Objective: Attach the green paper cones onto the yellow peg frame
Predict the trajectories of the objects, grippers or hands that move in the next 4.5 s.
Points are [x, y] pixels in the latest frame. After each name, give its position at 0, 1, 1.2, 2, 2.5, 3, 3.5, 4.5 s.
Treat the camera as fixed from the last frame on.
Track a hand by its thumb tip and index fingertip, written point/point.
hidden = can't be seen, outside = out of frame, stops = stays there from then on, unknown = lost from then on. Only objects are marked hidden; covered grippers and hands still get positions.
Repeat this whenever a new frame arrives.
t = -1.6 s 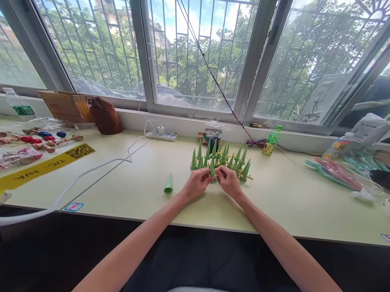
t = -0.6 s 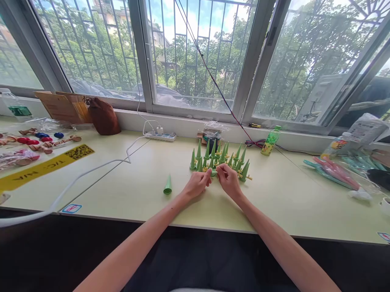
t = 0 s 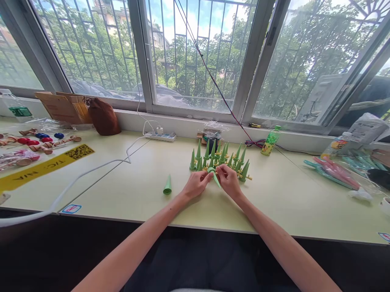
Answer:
left hand: [214, 173]/[210, 183] [215, 178]/[211, 176] [215, 178]/[211, 175] [212, 177]/[217, 170] [211, 175]/[208, 169] [212, 170]/[212, 187] [213, 174]/[208, 184] [213, 179]/[214, 179]

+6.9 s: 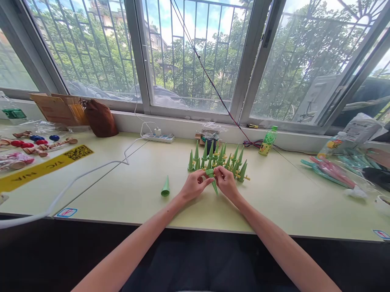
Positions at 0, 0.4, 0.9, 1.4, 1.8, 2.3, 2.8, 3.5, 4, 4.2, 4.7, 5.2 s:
left hand: [213, 178]/[208, 183] [213, 181]/[208, 181] [212, 180]/[211, 177] [211, 180]/[214, 175] [207, 180]/[214, 176] [206, 180]/[214, 175] [206, 172]/[205, 181] [211, 173]/[208, 188] [214, 182]/[206, 185] [213, 184]/[207, 185] [211, 179]/[214, 174] [211, 179]/[211, 183]

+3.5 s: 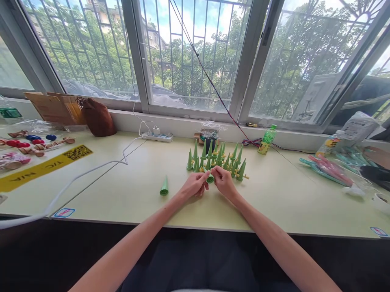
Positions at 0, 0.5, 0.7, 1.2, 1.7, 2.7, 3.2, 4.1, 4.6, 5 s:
green cone spike: [210, 178] [208, 173] [210, 174] [211, 175] [211, 174] [208, 175] [207, 171] [206, 171] [203, 168] [198, 169]
left hand: [210, 173]/[207, 187] [214, 181]/[205, 184] [212, 183]/[206, 184] [210, 178]/[213, 173] [210, 178]/[210, 182] [212, 178]/[203, 186] [210, 174]/[207, 179] [208, 176]/[205, 180] [206, 172]/[202, 176] [200, 171]/[197, 172]
right hand: [212, 170]/[215, 177] [212, 171]/[216, 179] [211, 171]/[216, 179] [212, 169]/[214, 177] [212, 170]/[216, 179] [211, 171]/[215, 180] [208, 175]/[212, 178] [206, 178]/[211, 181] [206, 174]/[209, 174] [209, 174]/[205, 174]

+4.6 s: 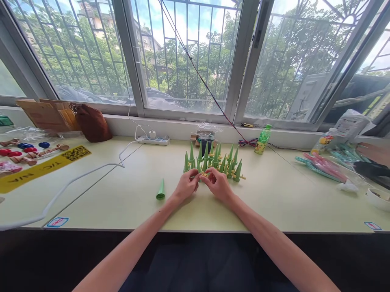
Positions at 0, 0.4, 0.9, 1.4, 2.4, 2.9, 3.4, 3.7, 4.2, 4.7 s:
green cone spike: [200, 170] [195, 171] [199, 173] [201, 175] [202, 179] [200, 180] [196, 177] stops
right hand: [202, 177]/[205, 176] [206, 176]/[202, 176] [205, 181]/[204, 182] [209, 180]/[208, 181] [210, 174]/[209, 176] [209, 172]/[207, 174] [207, 173]/[207, 176] [205, 175]/[204, 177] stops

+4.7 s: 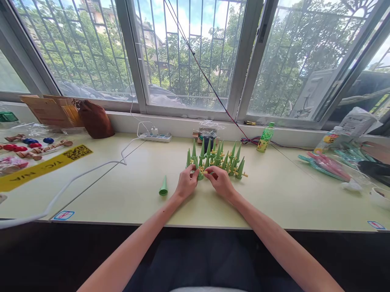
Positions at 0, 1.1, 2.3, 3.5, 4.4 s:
right hand: [205, 174]/[205, 173] [205, 172]/[208, 179] stops

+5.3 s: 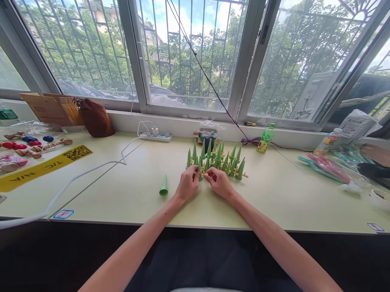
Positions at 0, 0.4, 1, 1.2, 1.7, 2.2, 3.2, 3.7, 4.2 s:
green cone spike: [201, 174] [201, 174] [201, 175] [201, 175] [203, 175] [210, 178] [213, 173] hidden hidden
green cone spike: [164, 187] [164, 187] [164, 187] [164, 187] [164, 187] [164, 187] [166, 183] [168, 181] [179, 171]
left hand: [201, 171]/[201, 171] [201, 173]/[202, 171] [202, 172]/[202, 172] [202, 172]/[202, 171] [205, 174]/[204, 174] [208, 181]/[210, 179] [178, 174]/[175, 175] [173, 181]/[171, 178] [181, 173]/[180, 172]
right hand: [204, 175]/[207, 178] [205, 175]/[209, 181] [205, 174]/[211, 182] [206, 174]/[211, 182] [208, 171]/[208, 172] [210, 170]/[211, 175] [218, 167]/[221, 162] [205, 179]/[202, 178] [204, 181]/[200, 180]

